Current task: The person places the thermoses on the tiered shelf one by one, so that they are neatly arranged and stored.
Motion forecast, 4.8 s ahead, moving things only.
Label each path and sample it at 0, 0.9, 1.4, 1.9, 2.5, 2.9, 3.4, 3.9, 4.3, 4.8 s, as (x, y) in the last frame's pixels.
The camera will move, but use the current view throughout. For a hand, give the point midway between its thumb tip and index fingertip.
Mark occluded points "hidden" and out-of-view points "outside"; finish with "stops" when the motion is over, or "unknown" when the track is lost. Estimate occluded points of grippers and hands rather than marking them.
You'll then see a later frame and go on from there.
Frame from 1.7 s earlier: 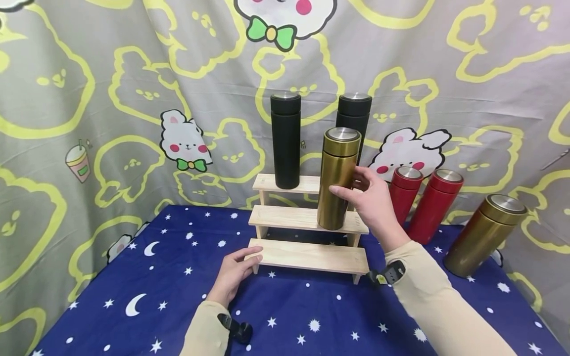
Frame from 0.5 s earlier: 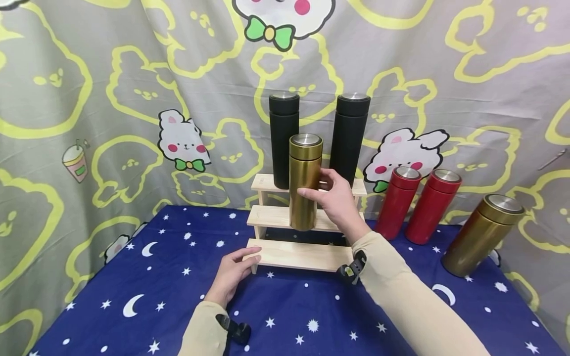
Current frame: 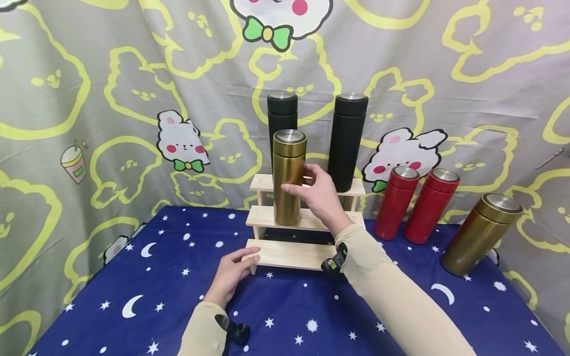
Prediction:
right hand: (291, 175) (284, 178) (293, 184) (308, 190) (329, 197) (344, 200) (363, 205) (383, 210) (401, 213) (419, 222)

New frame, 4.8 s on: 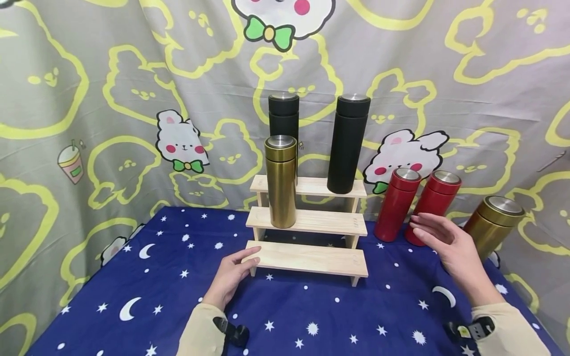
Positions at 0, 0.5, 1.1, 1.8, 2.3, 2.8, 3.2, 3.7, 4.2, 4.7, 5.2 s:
gold thermos: (489, 228) (489, 228) (489, 228) (489, 228) (479, 237) (479, 236) (473, 237) (456, 233) (438, 226) (425, 218) (415, 208)
right hand: (421, 224) (441, 236) (466, 248) (506, 246) (494, 237) (486, 238) (478, 239) (460, 232) (443, 226) (431, 217) (420, 208)

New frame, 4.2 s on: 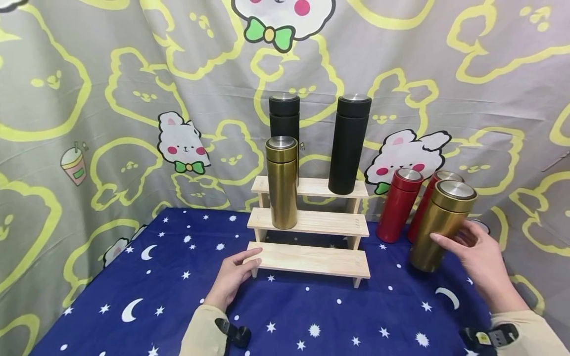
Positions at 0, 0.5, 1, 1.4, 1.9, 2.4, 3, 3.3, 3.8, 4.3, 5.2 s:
gold thermos: (440, 226) (426, 219) (415, 208) (400, 199) (378, 192) (359, 187) (347, 183) stops
right hand: (446, 226) (434, 218) (422, 209) (408, 198) (385, 189) (367, 183) (352, 180) (351, 182) (354, 182) (369, 188) (399, 211)

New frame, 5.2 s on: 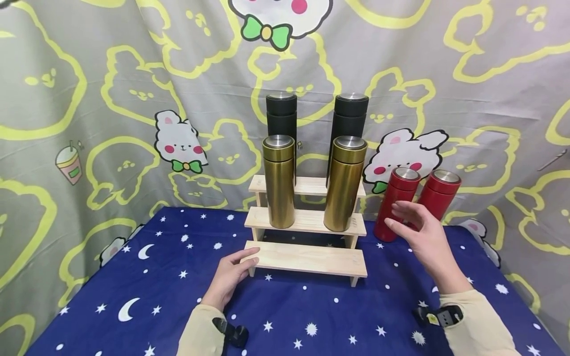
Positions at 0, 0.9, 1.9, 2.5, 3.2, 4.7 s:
red thermos: (396, 201) (396, 201) (396, 201) (395, 203) (394, 203) (408, 210)
right hand: (396, 210) (419, 213) (415, 205) (406, 202) (403, 203) (420, 211)

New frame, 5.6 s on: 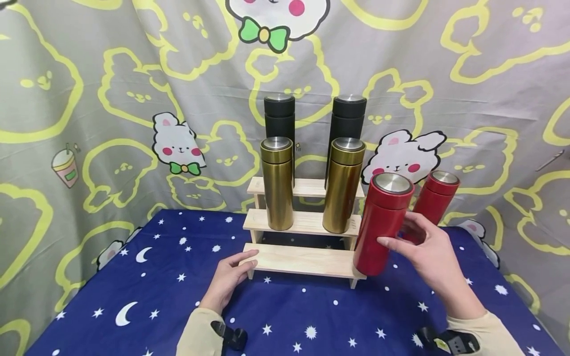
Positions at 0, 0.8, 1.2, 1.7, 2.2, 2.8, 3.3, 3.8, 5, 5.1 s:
red thermos: (381, 224) (335, 224) (313, 227) (296, 228) (282, 228) (274, 228) stops
right hand: (390, 224) (342, 225) (319, 229) (301, 228) (286, 227) (278, 227) (280, 226) (295, 229) (333, 236) (337, 235)

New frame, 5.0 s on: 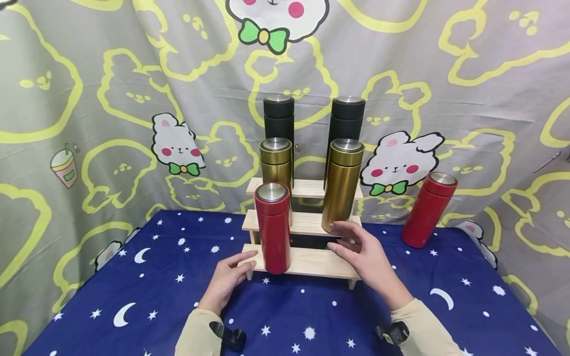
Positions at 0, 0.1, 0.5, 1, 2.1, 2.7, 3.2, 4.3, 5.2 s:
right hand: (332, 236) (335, 236) (353, 234) (374, 235) (422, 232) (442, 222) (447, 215) (438, 207) (436, 211)

